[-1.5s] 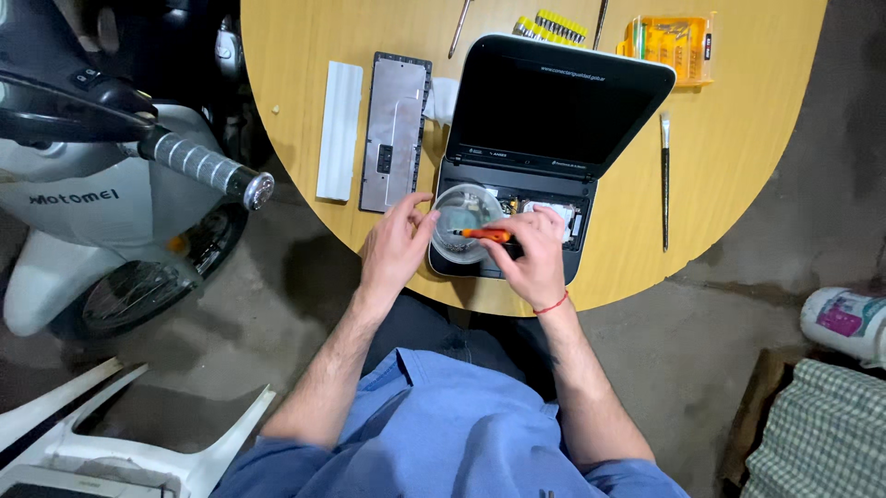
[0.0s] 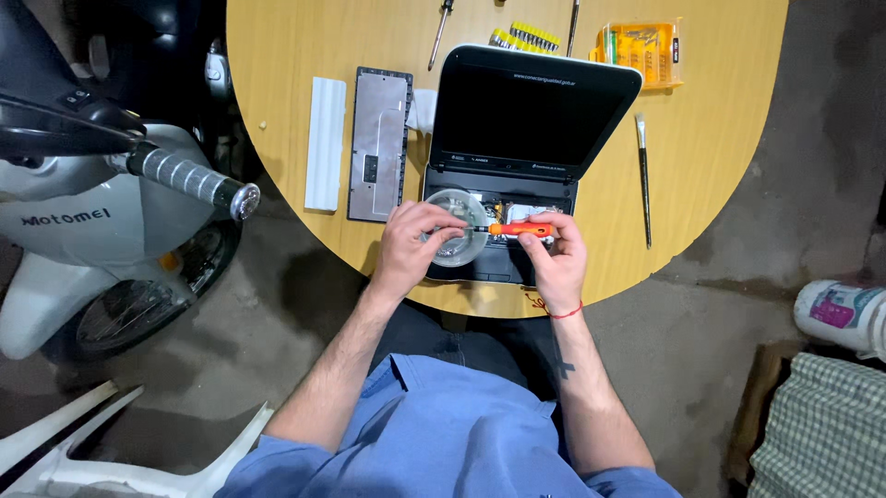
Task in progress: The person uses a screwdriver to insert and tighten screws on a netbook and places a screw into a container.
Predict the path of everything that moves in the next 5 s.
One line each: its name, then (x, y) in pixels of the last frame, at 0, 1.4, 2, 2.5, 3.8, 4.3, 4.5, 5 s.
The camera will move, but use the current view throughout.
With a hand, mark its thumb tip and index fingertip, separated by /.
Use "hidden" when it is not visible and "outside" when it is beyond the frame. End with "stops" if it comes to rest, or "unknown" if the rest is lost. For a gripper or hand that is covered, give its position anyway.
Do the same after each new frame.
orange-handled screwdriver: (518, 230) (514, 229) (485, 245) (483, 242) (523, 226) (523, 225) (520, 228) (520, 234)
left hand: (463, 231)/(463, 227) (465, 229)/(464, 223) (444, 217)/(442, 218) (438, 215)/(438, 212) (453, 228)/(456, 223) (450, 223)/(450, 219) (454, 224)/(456, 216) (463, 227)/(462, 216)
right hand: (519, 235)/(531, 219) (517, 234)/(530, 216) (478, 250)/(484, 236) (478, 248)/(483, 233) (524, 230)/(534, 215) (523, 233)/(534, 217) (523, 235)/(534, 219) (524, 242)/(536, 226)

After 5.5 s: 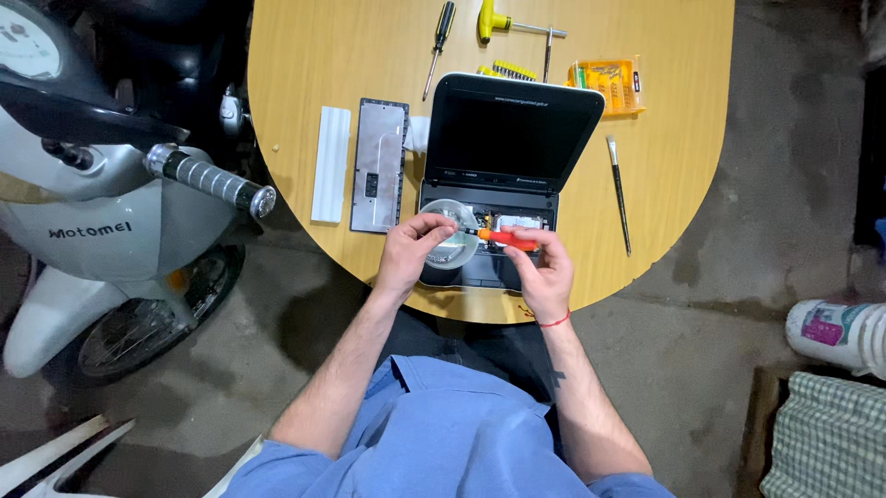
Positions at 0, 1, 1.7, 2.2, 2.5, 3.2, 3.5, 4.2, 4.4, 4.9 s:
orange-handled screwdriver: (504, 238) (508, 236) (527, 229) (540, 224) (533, 221) (523, 215) (517, 214) (515, 213) (512, 213) (507, 211)
clear round plastic container: (446, 234) (446, 234) (444, 234) (387, 195) (379, 185) stops
left hand: (457, 229)/(456, 221) (462, 230)/(461, 221) (421, 221)/(417, 209) (364, 197)/(358, 186) (361, 187)/(346, 178) (461, 226)/(463, 213) stops
right hand: (503, 248)/(515, 234) (510, 243)/(520, 226) (529, 233)/(540, 219) (540, 229)/(552, 215) (533, 226)/(544, 212) (529, 217)/(534, 204) (522, 215)/(527, 200) (517, 214)/(523, 200) (515, 215)/(522, 200) (507, 214)/(515, 200)

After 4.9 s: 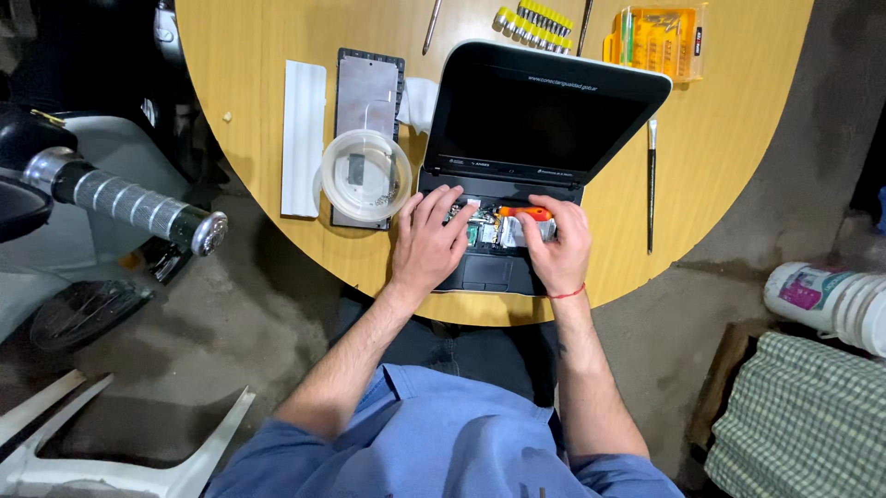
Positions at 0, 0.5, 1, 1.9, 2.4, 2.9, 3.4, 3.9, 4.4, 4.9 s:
orange-handled screwdriver: (521, 212) (507, 214) (503, 209) (498, 210) (504, 219) (509, 219) (508, 212) (508, 213) (505, 209) (499, 209)
right hand: (520, 215)/(530, 200) (502, 217)/(508, 195) (507, 212)/(507, 182) (498, 216)/(495, 190) (491, 216)/(504, 208) (496, 213)/(507, 209) (509, 221)/(509, 204) (507, 218)/(508, 204) (505, 217)/(503, 206) (498, 214)/(498, 196)

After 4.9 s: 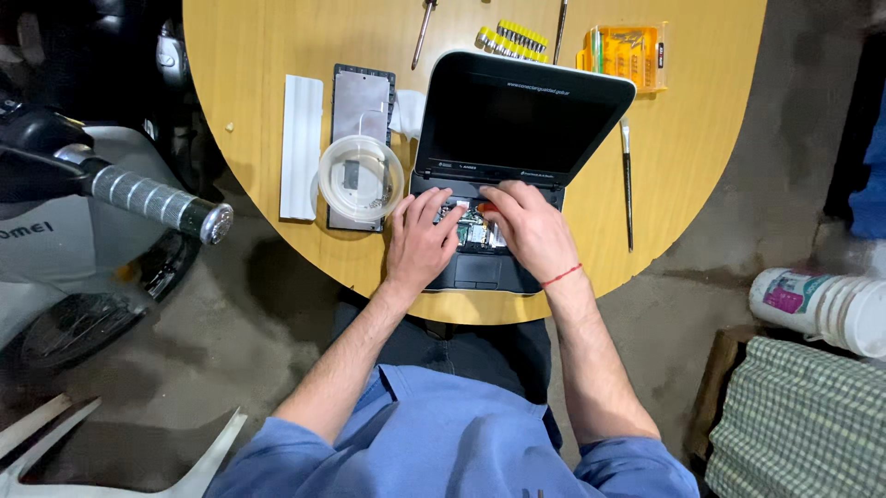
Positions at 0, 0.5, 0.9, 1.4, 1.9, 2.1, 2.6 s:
left hand: (452, 224)/(463, 210) (450, 219)/(463, 206) (494, 215)/(492, 207) (482, 213)/(496, 207) (487, 219)/(485, 207) (483, 215)/(487, 208) (494, 221)/(492, 209)
right hand: (485, 213)/(484, 196) (476, 221)/(476, 201) (476, 213)/(484, 205) (569, 221)/(567, 217) (566, 221)/(560, 225) (565, 220)/(560, 225) (553, 220)/(552, 210)

